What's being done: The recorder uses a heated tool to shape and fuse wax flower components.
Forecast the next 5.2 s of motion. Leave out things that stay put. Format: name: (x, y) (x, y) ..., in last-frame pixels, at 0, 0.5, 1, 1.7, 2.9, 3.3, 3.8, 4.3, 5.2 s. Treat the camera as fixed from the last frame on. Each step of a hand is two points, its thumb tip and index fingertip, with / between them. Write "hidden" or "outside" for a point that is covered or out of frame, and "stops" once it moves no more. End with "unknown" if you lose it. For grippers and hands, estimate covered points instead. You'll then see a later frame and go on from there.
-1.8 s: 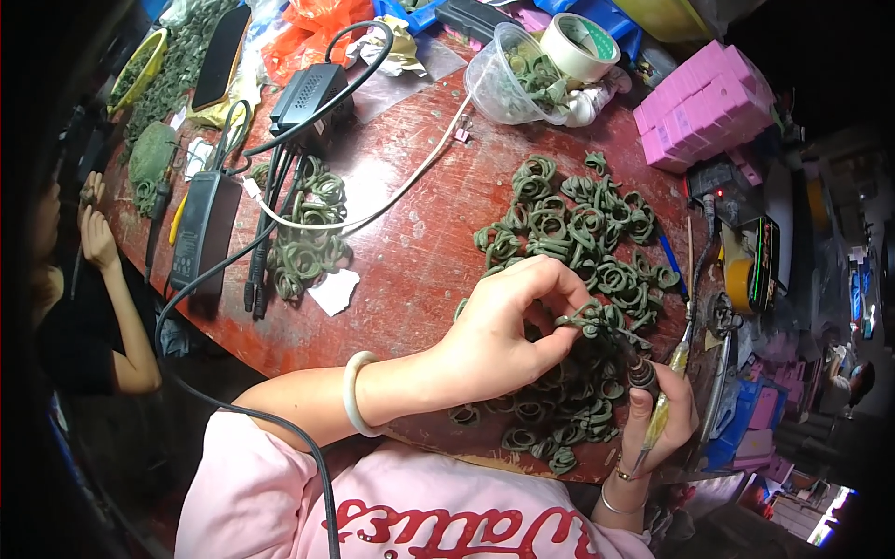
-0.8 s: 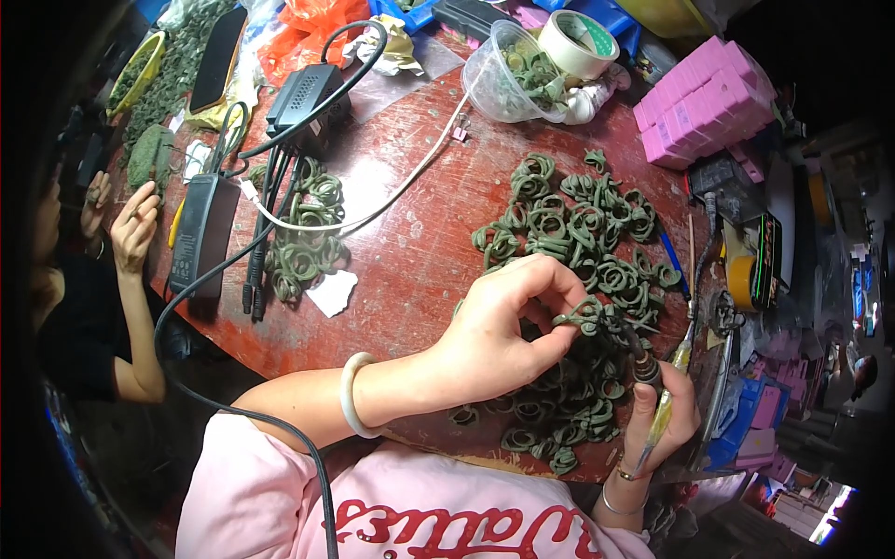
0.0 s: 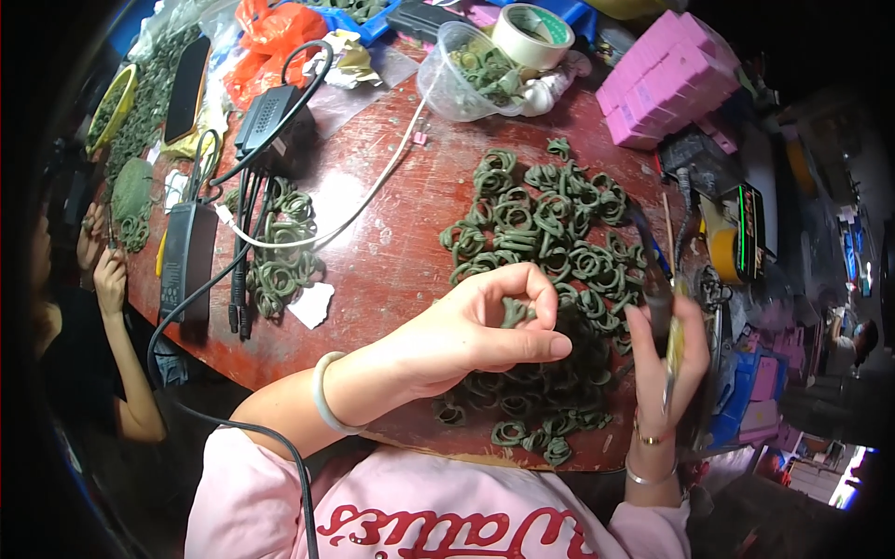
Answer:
dark soldering iron: (657, 296) (652, 268) (750, 367) (720, 339) (719, 342) hidden hidden hidden hidden
yellow tape-wrapped carving knife: (674, 347) (674, 339) (682, 342) (685, 317) (728, 374) (680, 320) (672, 294) (664, 277) (673, 282)
green wax flower ring: (517, 312) (597, 309) (587, 310) (589, 328) (585, 318) (565, 313) (574, 335) stops
left hand: (558, 351)/(544, 320) (568, 315)/(576, 288) (569, 326)/(592, 282) (574, 333)/(599, 302) (563, 327)/(589, 290) (553, 292)/(590, 286) (557, 302)/(590, 311) (553, 306)/(588, 309) (559, 308)/(555, 317)
right hand: (630, 315)/(656, 296) (616, 304)/(642, 283) (683, 358)/(663, 305) (631, 324)/(625, 310) (728, 354)/(742, 336) (678, 296)/(656, 292) (653, 271)/(631, 282) (637, 259)/(617, 278) (645, 259)/(624, 280)

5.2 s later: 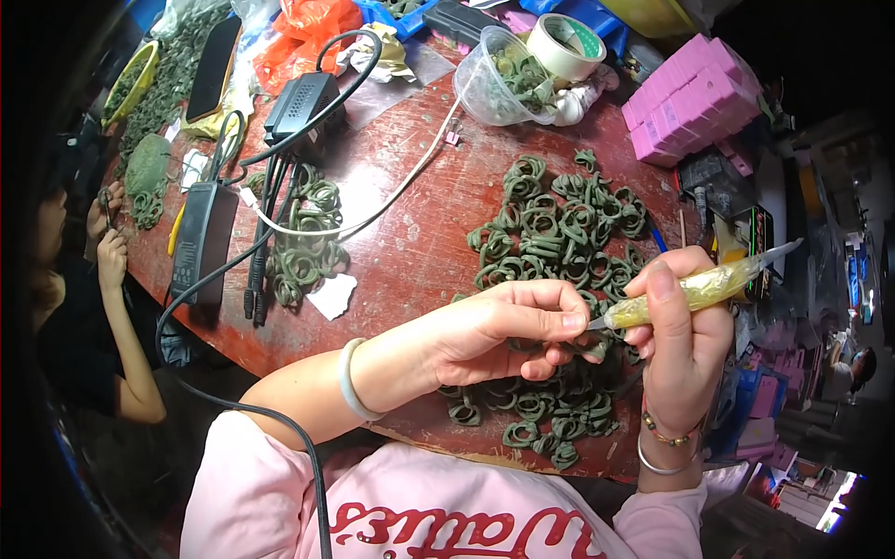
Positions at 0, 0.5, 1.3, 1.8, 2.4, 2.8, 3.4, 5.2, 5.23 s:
yellow tape-wrapped carving knife: (688, 292) (694, 294) (705, 376) (684, 395) (676, 384) (704, 371) (682, 395) (646, 408) (649, 406)
green wax flower ring: (590, 340) (590, 335) (602, 330) (607, 331) (605, 325) (603, 330) (595, 330) (603, 318) (605, 319)
left hand: (579, 312)/(574, 320) (580, 314)/(576, 323) (574, 313)/(590, 310) (580, 322)/(590, 315) (579, 325)/(589, 316) (575, 313)/(589, 305) (574, 317)/(574, 313) (575, 324)/(589, 305) (576, 323)/(589, 304)
right hand: (664, 269)/(643, 288) (666, 271)/(645, 290) (687, 375)/(683, 344) (638, 404)/(650, 365) (647, 390)/(631, 353) (698, 365)/(673, 337) (642, 395)/(650, 352) (594, 414)/(607, 365) (604, 408)/(616, 363)

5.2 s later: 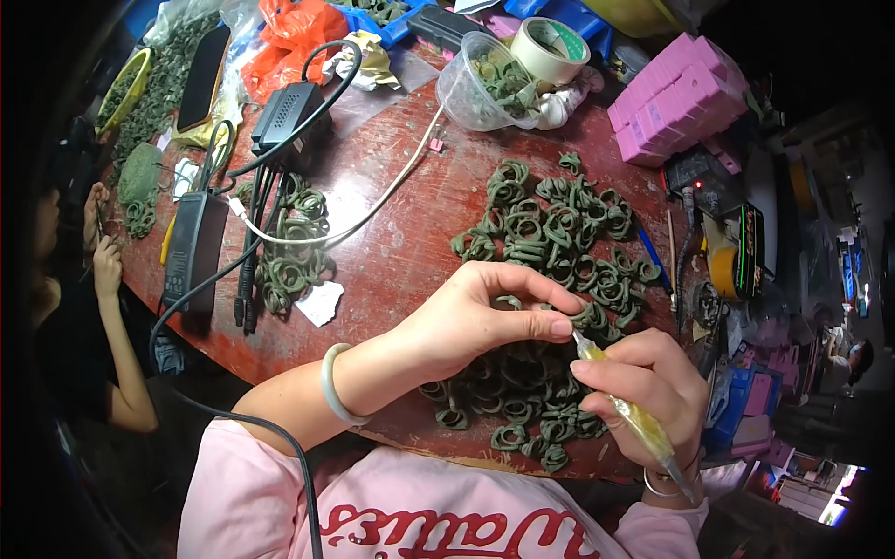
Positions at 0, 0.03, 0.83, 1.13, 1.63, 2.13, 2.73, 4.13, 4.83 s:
yellow tape-wrapped carving knife: (629, 409) (632, 407) (652, 394) (662, 380) (667, 372) (679, 356) (668, 348) (669, 363) (628, 402)
left hand: (557, 327)/(572, 308) (558, 326)/(572, 306) (560, 329)/(572, 314) (560, 326)/(570, 311) (563, 328)/(573, 317) (563, 330)/(574, 316) (566, 335)/(571, 317) (555, 304)/(573, 295) (556, 316)/(579, 287)
right hand: (576, 416)/(589, 367) (586, 410)/(598, 364) (604, 381)/(607, 353) (621, 367)/(620, 339) (621, 354)/(615, 336) (648, 342)/(642, 320) (630, 323)/(628, 317) (632, 362)/(636, 332) (588, 374)/(598, 350)

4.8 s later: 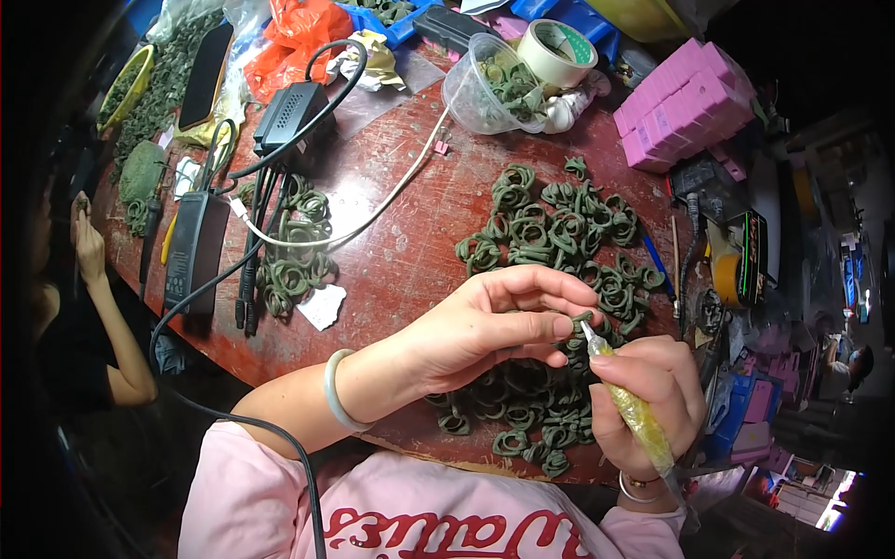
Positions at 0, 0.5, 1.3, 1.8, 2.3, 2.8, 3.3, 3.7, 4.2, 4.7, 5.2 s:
yellow tape-wrapped carving knife: (632, 411) (652, 393) (650, 392) (663, 375) (681, 369) (671, 371) (682, 380) (675, 389) (659, 395) (651, 409) (652, 407)
left hand: (561, 324)/(585, 294) (559, 320)/(584, 292) (551, 322)/(579, 303) (554, 331)/(575, 314) (561, 323)/(581, 303) (563, 328)/(571, 319) (570, 349)/(573, 334) (569, 337)/(571, 323) (563, 345)/(571, 327) stops
right hand: (592, 382)/(604, 359) (613, 371)/(627, 347) (605, 378)/(617, 352) (619, 365)/(627, 347) (654, 357)/(653, 337) (632, 358)/(638, 339) (649, 364)/(655, 343) (636, 378)/(647, 351) (616, 381)/(627, 359) (609, 389)/(621, 373) (609, 387)/(622, 368)

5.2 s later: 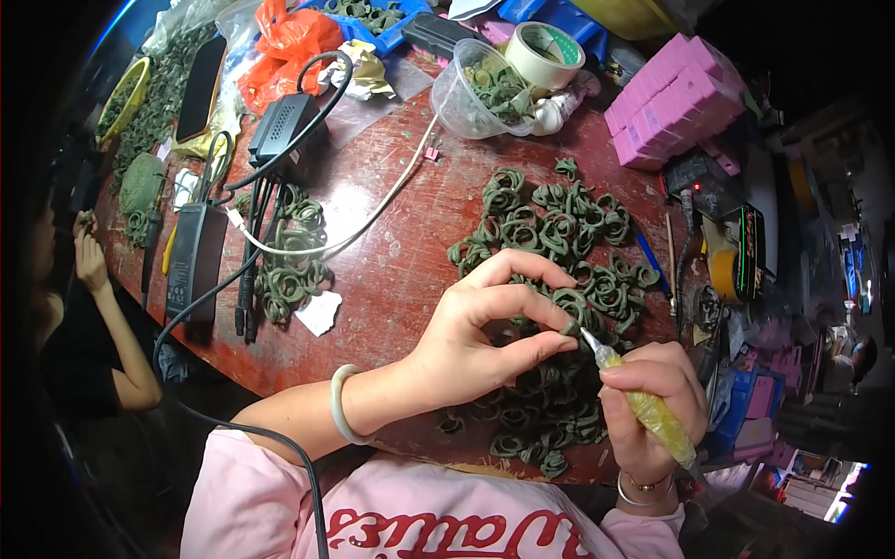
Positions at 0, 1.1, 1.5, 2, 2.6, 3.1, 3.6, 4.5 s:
yellow tape-wrapped carving knife: (645, 405) (656, 394) (684, 393) (636, 414) (618, 431) (611, 438) (707, 396) (680, 398)
green wax flower ring: (569, 314) (571, 313) (571, 316) (553, 305) (558, 312) (559, 320) (560, 320) (558, 297)
left hand: (558, 347)/(560, 330) (560, 350)/(558, 333) (563, 355)/(561, 338) (559, 343)/(548, 314) (562, 351)/(542, 330) (559, 354)/(540, 338) (562, 358)/(547, 333) (558, 326)/(554, 308)
right hand: (602, 386)/(613, 367) (615, 377)/(623, 362) (645, 379)/(660, 348) (600, 388)/(616, 365) (578, 396)/(602, 371) (572, 393)/(589, 371) (691, 356)/(697, 328) (656, 379)/(675, 356)

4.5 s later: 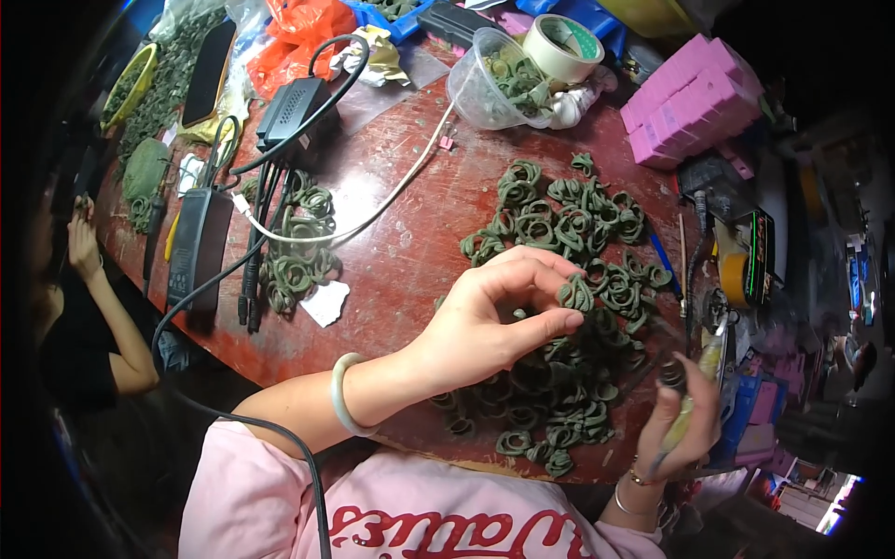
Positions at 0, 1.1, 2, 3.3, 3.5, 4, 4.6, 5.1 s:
dark soldering iron: (671, 373) (630, 360) (628, 357) (705, 346) (692, 339) (645, 335) (646, 344) (677, 337)
yellow tape-wrapped carving knife: (689, 402) (656, 387) (653, 388) (686, 326) (690, 322) (680, 313) (676, 312) (690, 308)
green wax flower ring: (575, 295) (572, 287) (576, 295) (583, 314) (582, 318) (572, 323) (570, 321) (583, 321)
left hand: (573, 324)/(570, 307) (572, 310)/(561, 267) (575, 326)/(563, 275) (577, 331)/(583, 291) (574, 335)/(581, 296) (571, 350)/(578, 307) (572, 342)/(576, 304) (579, 345)/(582, 304)
right hand: (667, 382)/(687, 359) (616, 372)/(648, 350) (613, 370)/(646, 348) (653, 309)/(650, 302) (634, 312)/(636, 304) (607, 317)/(616, 308) (604, 329)/(611, 317) (620, 329)/(623, 317)

